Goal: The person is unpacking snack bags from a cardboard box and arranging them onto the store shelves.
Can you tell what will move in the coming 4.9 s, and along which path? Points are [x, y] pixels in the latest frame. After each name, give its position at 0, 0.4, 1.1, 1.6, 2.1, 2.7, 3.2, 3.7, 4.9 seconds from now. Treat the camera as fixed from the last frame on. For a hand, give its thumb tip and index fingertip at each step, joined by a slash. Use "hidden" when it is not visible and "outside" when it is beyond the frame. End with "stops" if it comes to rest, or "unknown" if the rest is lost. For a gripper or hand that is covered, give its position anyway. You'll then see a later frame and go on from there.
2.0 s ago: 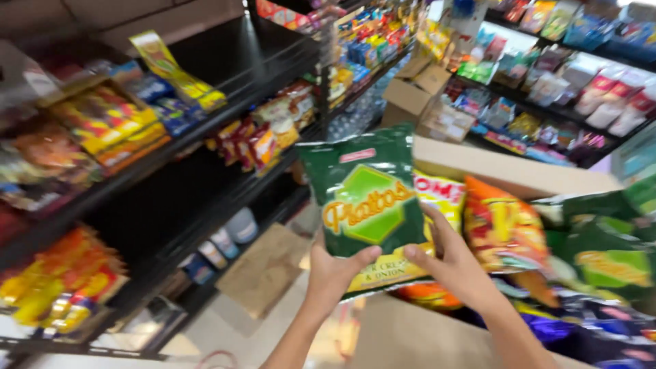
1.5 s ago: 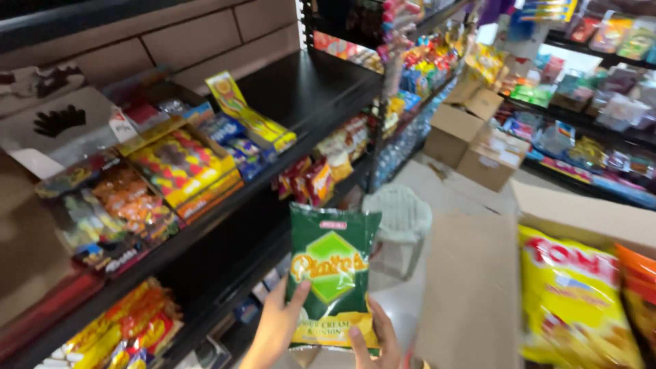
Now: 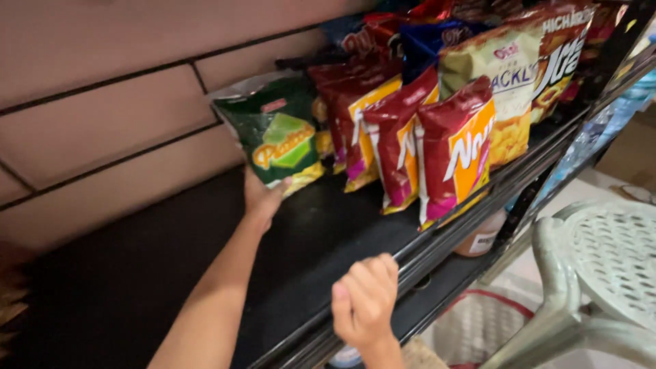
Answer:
green Piattos chip bag: [277, 138] [275, 127] [276, 127] [271, 123] [229, 91] stops
left hand: [291, 179]/[265, 155] [274, 172]/[234, 156] [261, 152]/[235, 143] [252, 156]/[220, 146] [250, 243]/[226, 238] unknown
right hand: [334, 283]/[342, 288] [325, 298]/[336, 295] [321, 289]/[330, 285] [319, 286]/[327, 284] [304, 276]/[310, 282] unknown

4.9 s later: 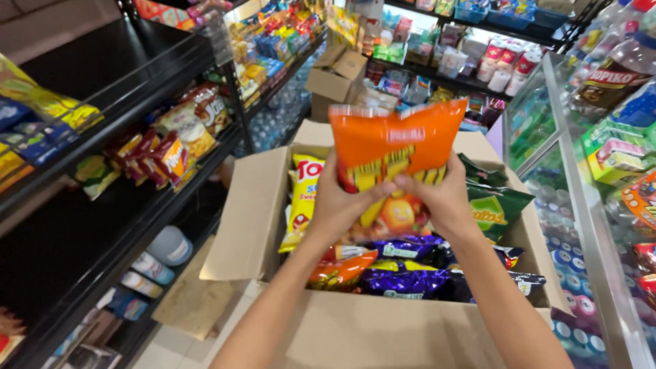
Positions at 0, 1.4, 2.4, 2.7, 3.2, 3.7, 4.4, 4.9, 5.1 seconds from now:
large orange Vcut chip bag: [395, 169] [211, 171] [257, 191] [181, 167] [204, 174] [243, 167] [311, 190] [333, 165] [333, 165]
yellow Tomi sweet corn bag: [304, 203] [398, 196] [388, 201] [388, 201] [394, 194] [397, 197] [477, 136] [306, 183] [277, 201]
small orange Vcut chip bag: [341, 269] [341, 269] [344, 181] [337, 216] [330, 264] stops
purple Cheese Ring bag: hidden [360, 205] [360, 205] [360, 205] [360, 205] [360, 205] [360, 205] [360, 205] [375, 208]
left hand: [393, 186]/[367, 144] [224, 186]/[195, 167] [250, 196]/[171, 171] [200, 184]/[127, 184] [220, 195]/[146, 191] [255, 182]/[191, 163] [365, 190]/[338, 147] [297, 194]/[282, 175] [280, 212]/[258, 192]
right hand: [395, 186]/[409, 149] [414, 202]/[417, 164] [381, 162]/[381, 166] [378, 193]/[376, 193] [399, 203]/[411, 153] [412, 218]/[420, 185] [486, 177]/[510, 143] [390, 193]/[399, 184] [388, 230]/[383, 208]

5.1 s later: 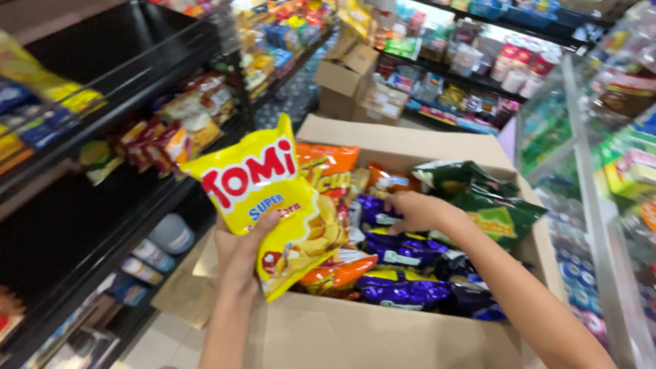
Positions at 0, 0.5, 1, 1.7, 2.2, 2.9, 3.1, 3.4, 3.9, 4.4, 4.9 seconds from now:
yellow Tomi sweet corn bag: [272, 205] [278, 214] [305, 209] [241, 236] stops
purple Cheese Ring bag: [379, 212] [381, 206] [408, 183] [336, 198] [286, 200] [139, 251] [28, 316] outside outside outside [92, 340]
purple Cheese Ring bag: [402, 252] [402, 252] [402, 252] [402, 252] [380, 234] [344, 199] [228, 290] outside outside outside [118, 269]
left hand: [278, 214]/[256, 191] [282, 216]/[260, 196] [307, 200]/[253, 159] [336, 210]/[321, 176] [285, 209]/[274, 181] [142, 264]/[138, 231] [35, 320]/[21, 280] outside outside outside/[82, 359] [82, 265]/[121, 274]
right hand: [391, 236]/[388, 212] [405, 212]/[398, 190] [437, 165]/[437, 153] [416, 181]/[406, 166] [395, 253]/[388, 219] [402, 184]/[417, 154] [302, 228]/[310, 200] [213, 300]/[216, 279] [213, 341]/[217, 327] [168, 289]/[168, 287] [161, 198]/[162, 199]

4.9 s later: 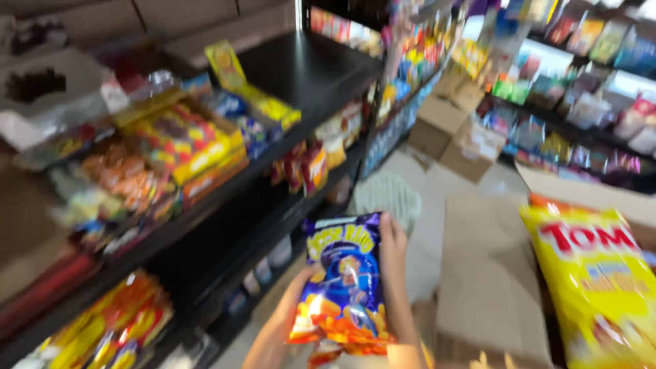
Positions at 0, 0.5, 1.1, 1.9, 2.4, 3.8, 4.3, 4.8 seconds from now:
purple Cheese Ring bag: [333, 348] [290, 234] [264, 216] [253, 188] [253, 188] [248, 202] stops
purple Cheese Ring bag: [343, 279] [321, 212] [296, 187] [288, 180] [282, 180] [266, 176] [260, 170] [260, 176]
left hand: [314, 268]/[335, 283] [308, 203]/[316, 196] [269, 172]/[279, 168] [261, 180]/[254, 160] [257, 179]/[264, 162] [283, 189]/[287, 176] [277, 188]/[282, 170] [296, 187]/[307, 182]
right hand: [387, 217]/[375, 217] [337, 214]/[347, 199] [307, 186]/[313, 170] [289, 175]/[298, 164] [285, 178]/[294, 166] [292, 175]/[293, 169] [293, 175]/[292, 173] [307, 167]/[327, 157]

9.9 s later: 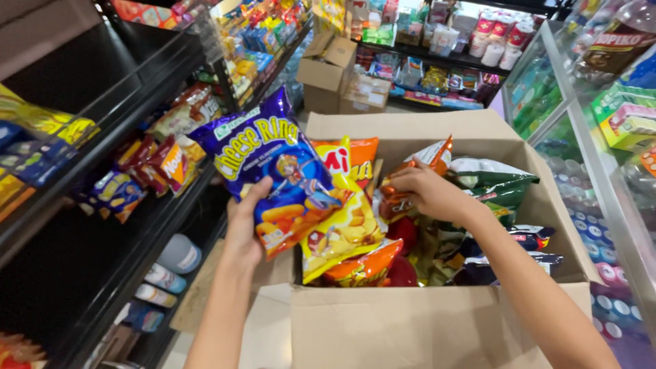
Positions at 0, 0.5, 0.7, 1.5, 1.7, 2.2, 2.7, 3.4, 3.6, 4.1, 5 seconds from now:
purple Cheese Ring bag: [272, 172] [290, 174] [294, 183] [111, 207] [107, 219] [108, 201] [127, 186] [114, 188] [123, 176] [111, 188] [111, 188]
orange Tortillos chip bag: [415, 182] [469, 143] [465, 137] [145, 179] [143, 184] [133, 192] [143, 207] [143, 203] [150, 198] [146, 203] [142, 202]
red and orange Nova bag: [172, 164] [172, 164] [172, 164] [172, 164] [172, 164] [172, 164] [172, 164] [172, 164] [172, 164] [174, 156] [154, 178]
left hand: [268, 182]/[264, 173] [287, 185]/[288, 174] [289, 196]/[288, 181] [121, 213]/[122, 197] [117, 226]/[105, 208] [122, 219]/[104, 210] [146, 201]/[109, 192] [113, 194]/[83, 192] [125, 187]/[109, 182] [143, 196]/[94, 194] [107, 192]/[92, 191]
right hand: [406, 199]/[387, 191] [510, 102]/[541, 94] [503, 92]/[532, 82] [127, 149]/[114, 132] [136, 162]/[122, 154] [141, 171]/[130, 163] [136, 194]/[125, 192] [139, 193]/[148, 170] [142, 196]/[148, 175] [172, 160]/[188, 145] [136, 211]/[137, 183]

